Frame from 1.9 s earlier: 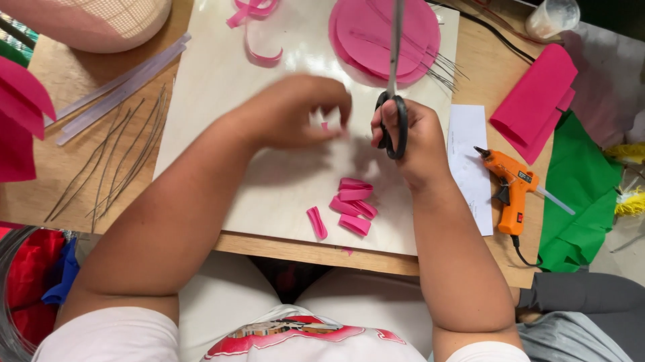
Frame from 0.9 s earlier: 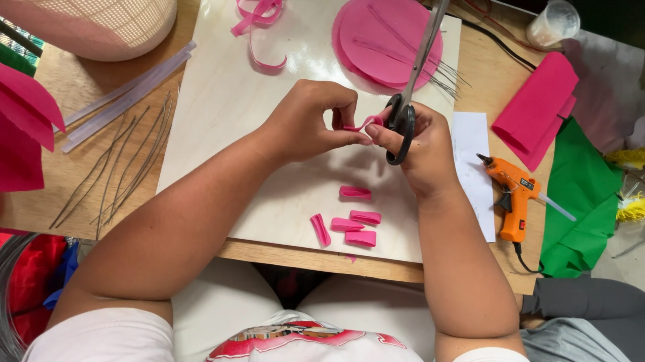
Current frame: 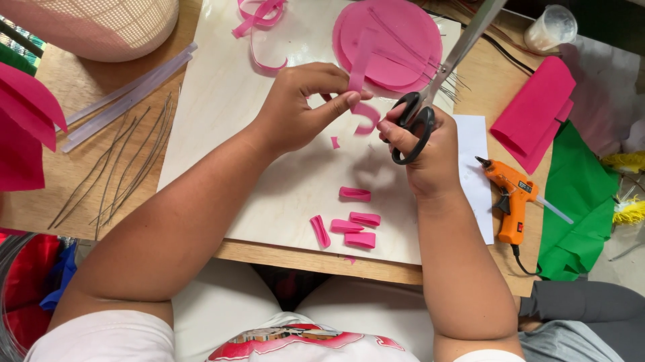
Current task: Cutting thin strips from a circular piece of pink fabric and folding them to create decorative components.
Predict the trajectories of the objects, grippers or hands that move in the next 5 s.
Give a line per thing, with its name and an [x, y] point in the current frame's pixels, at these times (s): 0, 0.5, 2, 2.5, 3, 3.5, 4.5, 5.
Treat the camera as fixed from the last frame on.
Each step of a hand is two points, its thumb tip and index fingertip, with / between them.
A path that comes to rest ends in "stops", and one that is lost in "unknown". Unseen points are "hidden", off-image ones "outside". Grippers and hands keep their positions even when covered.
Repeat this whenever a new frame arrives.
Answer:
black-handled scissors: [427, 96] [449, 103] [371, 122] [370, 123] [371, 123] [368, 123] [380, 112] [381, 110]
pink fabric strip: [358, 99] [375, 143] [336, 102] [332, 98] [325, 69] [296, 64] [222, 13] [228, 16]
left hand: [362, 93]/[358, 105] [372, 157]/[376, 154] [357, 83]/[342, 102] [350, 79]/[336, 96] [334, 66]/[329, 73] [324, 56]/[318, 63] outside/[225, 17] [280, 36]/[269, 26]
right hand: [380, 122]/[391, 115] [393, 119]/[400, 114] [368, 153]/[362, 165] [366, 156]/[366, 167] [368, 157]/[373, 169] [362, 158]/[373, 171] [375, 140]/[373, 159] [376, 136]/[373, 156]

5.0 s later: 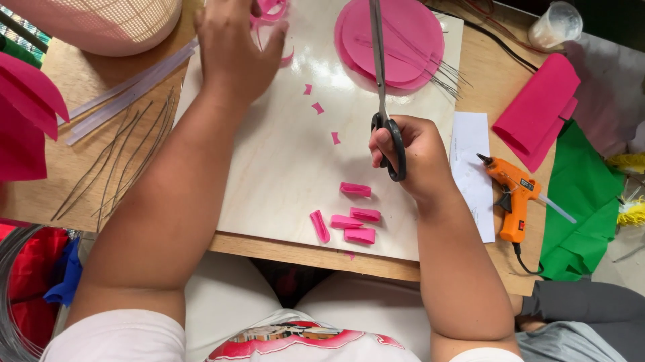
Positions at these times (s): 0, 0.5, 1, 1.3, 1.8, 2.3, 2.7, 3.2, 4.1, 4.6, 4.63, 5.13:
black-handled scissors: [382, 104] [418, 87] [416, 86] [418, 92] [450, 90] [450, 92] [391, 106] [379, 109] [372, 115] stops
pink fabric strip: [355, 189] [356, 192] [379, 124] [381, 113] [379, 103] [361, 100] [341, 94] [308, 127] [320, 145] [317, 136] [317, 136] [339, 75]
left hand: [282, 30]/[270, 19] [343, 200]/[349, 185] [370, 127]/[365, 129] [370, 112]/[366, 119] [361, 108]/[357, 126] [356, 79]/[367, 82] [333, 55]/[349, 52] [328, 51]/[333, 81] [357, 87]/[355, 113] [350, 83]/[328, 109] stops
right hand: [377, 129]/[374, 150] [407, 95]/[389, 125] [393, 104]/[382, 116] [367, 122]/[380, 114] [396, 107]/[404, 104] [396, 125]/[395, 131] [360, 149]/[369, 144] [381, 155]/[362, 154] [385, 156]/[361, 165] [380, 158]/[362, 165] [379, 158]/[362, 165] [377, 161]/[367, 169]

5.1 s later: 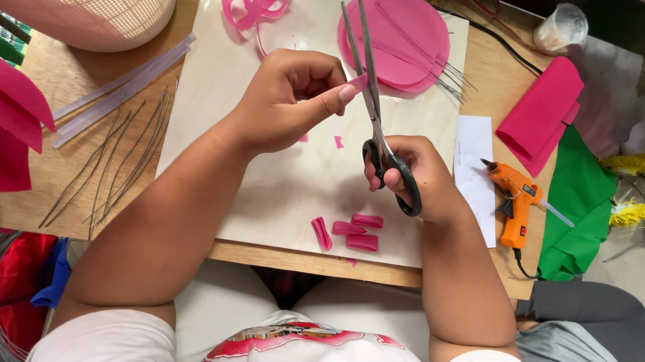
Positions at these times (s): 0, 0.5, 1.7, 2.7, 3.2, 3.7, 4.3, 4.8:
black-handled scissors: [378, 129] [379, 130] [395, 116] [443, 88] [438, 94] [439, 100] [395, 123] [426, 108]
pink fabric strip: [351, 86] [326, 82] [209, 7] outside stops
pink fabric strip: [367, 220] [367, 220] [367, 220] [366, 223] [383, 129] [387, 136] [368, 129] [356, 165]
left hand: [356, 92]/[332, 113] [341, 78]/[335, 95] outside [360, 214]/[359, 211] [375, 129]/[367, 128] [385, 128]/[369, 130] [367, 103]/[354, 95] [377, 133]/[381, 71]
right hand: [386, 174]/[372, 178] [389, 178]/[376, 181] [387, 147]/[381, 166] [441, 102]/[404, 128] [421, 111]/[400, 126] [388, 130]/[395, 128] [363, 160]/[384, 164] [381, 141]/[386, 131]

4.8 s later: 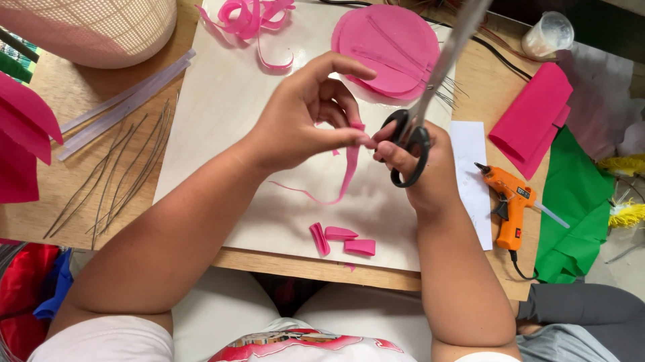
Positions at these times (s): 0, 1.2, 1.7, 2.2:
black-handled scissors: [417, 116] [380, 125] [367, 134] [365, 135]
pink fabric strip: [350, 171] [326, 135] [323, 137] [321, 141]
left hand: [370, 140]/[372, 81] [344, 79]/[336, 92] [344, 81]/[336, 95] [349, 88]/[340, 99]
right hand: [375, 148]/[379, 138] [378, 160]/[365, 165] [369, 173]/[363, 178] [366, 171]/[363, 181]

